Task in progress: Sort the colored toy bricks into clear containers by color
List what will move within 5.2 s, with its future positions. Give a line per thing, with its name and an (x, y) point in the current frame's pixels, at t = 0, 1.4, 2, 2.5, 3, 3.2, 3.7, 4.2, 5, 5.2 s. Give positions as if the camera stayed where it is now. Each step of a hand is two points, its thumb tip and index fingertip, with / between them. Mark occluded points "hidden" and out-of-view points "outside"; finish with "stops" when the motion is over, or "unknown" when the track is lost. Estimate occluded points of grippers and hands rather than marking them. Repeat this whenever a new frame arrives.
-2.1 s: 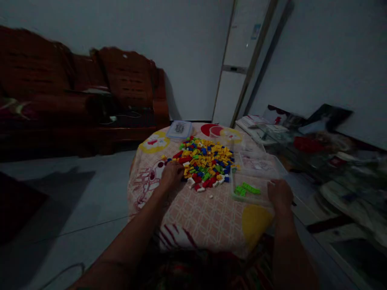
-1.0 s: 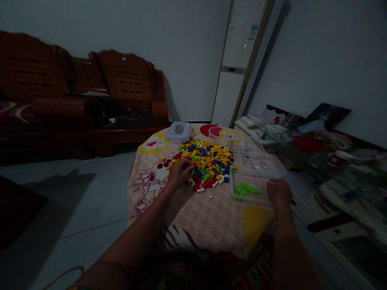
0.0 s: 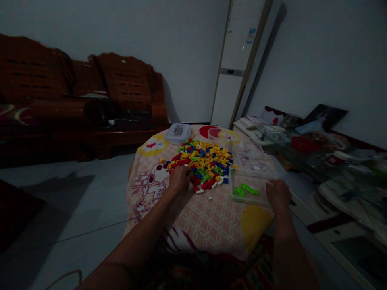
green toy brick: hidden hidden hidden hidden (233, 185) (242, 186) hidden hidden hidden hidden
left hand: (192, 174)/(191, 176) (203, 180)/(204, 178) (190, 180)/(192, 180) (190, 177)/(192, 177) (229, 187)/(234, 184) (236, 191)/(245, 182) (197, 173)/(201, 170) (199, 172)/(201, 169) (217, 177)/(221, 173) (198, 173)/(202, 173)

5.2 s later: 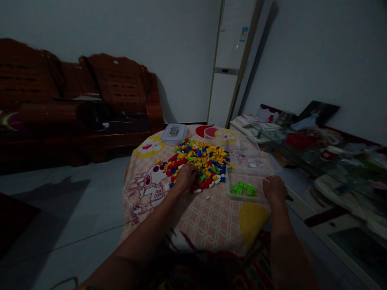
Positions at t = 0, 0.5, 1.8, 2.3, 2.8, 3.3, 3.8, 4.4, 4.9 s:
left hand: (194, 173)/(199, 173) (191, 176)/(197, 176) (202, 181)/(202, 179) (201, 180)/(202, 181) (231, 186)/(233, 182) (236, 189)/(241, 182) (198, 172)/(201, 173) (198, 176)/(201, 172) (201, 173)/(204, 170)

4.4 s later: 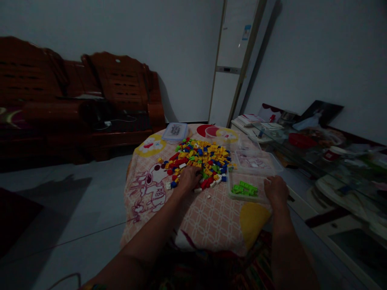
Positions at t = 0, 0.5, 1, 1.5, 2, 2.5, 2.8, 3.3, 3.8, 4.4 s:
green toy brick: hidden (204, 170) (235, 186) hidden hidden hidden hidden hidden hidden hidden
left hand: (199, 176)/(202, 171) (202, 172)/(205, 169) (229, 184)/(237, 178) (199, 177)/(202, 175) (199, 176)/(201, 175) (204, 179)/(206, 177) (204, 179)/(207, 177) (207, 181)/(210, 175) (206, 177)/(209, 173) (234, 184)/(237, 181)

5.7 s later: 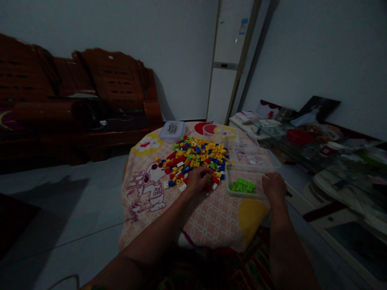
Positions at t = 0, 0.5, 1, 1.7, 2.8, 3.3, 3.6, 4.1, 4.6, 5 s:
left hand: (206, 176)/(212, 173) (232, 184)/(238, 181) (185, 160)/(183, 151) (204, 175)/(209, 174) (178, 171)/(183, 166) (180, 169)/(184, 168) (195, 166)/(198, 165) (220, 173)/(227, 166) (196, 166)/(198, 161) (195, 160)/(197, 157)

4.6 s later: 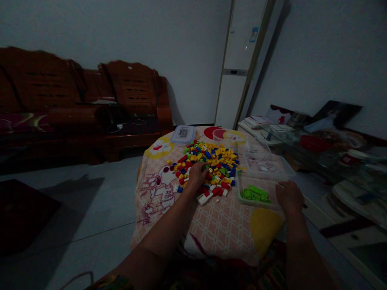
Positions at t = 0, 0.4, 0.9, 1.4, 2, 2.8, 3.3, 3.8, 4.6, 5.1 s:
green toy brick: hidden (207, 164) (242, 181) hidden hidden hidden hidden hidden hidden hidden
left hand: (206, 170)/(208, 165) (206, 164)/(208, 161) (238, 185)/(244, 175) (216, 173)/(221, 165) (194, 166)/(198, 163) (200, 168)/(202, 166) (242, 187)/(248, 184) (200, 170)/(202, 169) (199, 173)/(201, 172) (211, 173)/(215, 170)

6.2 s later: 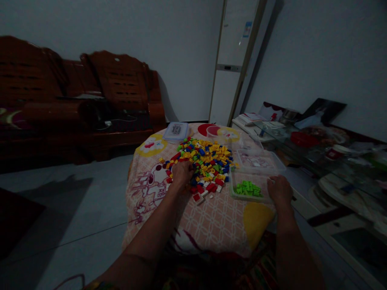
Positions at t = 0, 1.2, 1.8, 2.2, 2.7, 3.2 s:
green toy brick: hidden hidden hidden hidden (195, 162) (229, 178)
left hand: (192, 170)/(191, 170) (202, 168)/(203, 165) (218, 172)/(221, 166) (198, 167)/(196, 169) (196, 165)/(195, 165) (225, 179)/(229, 175)

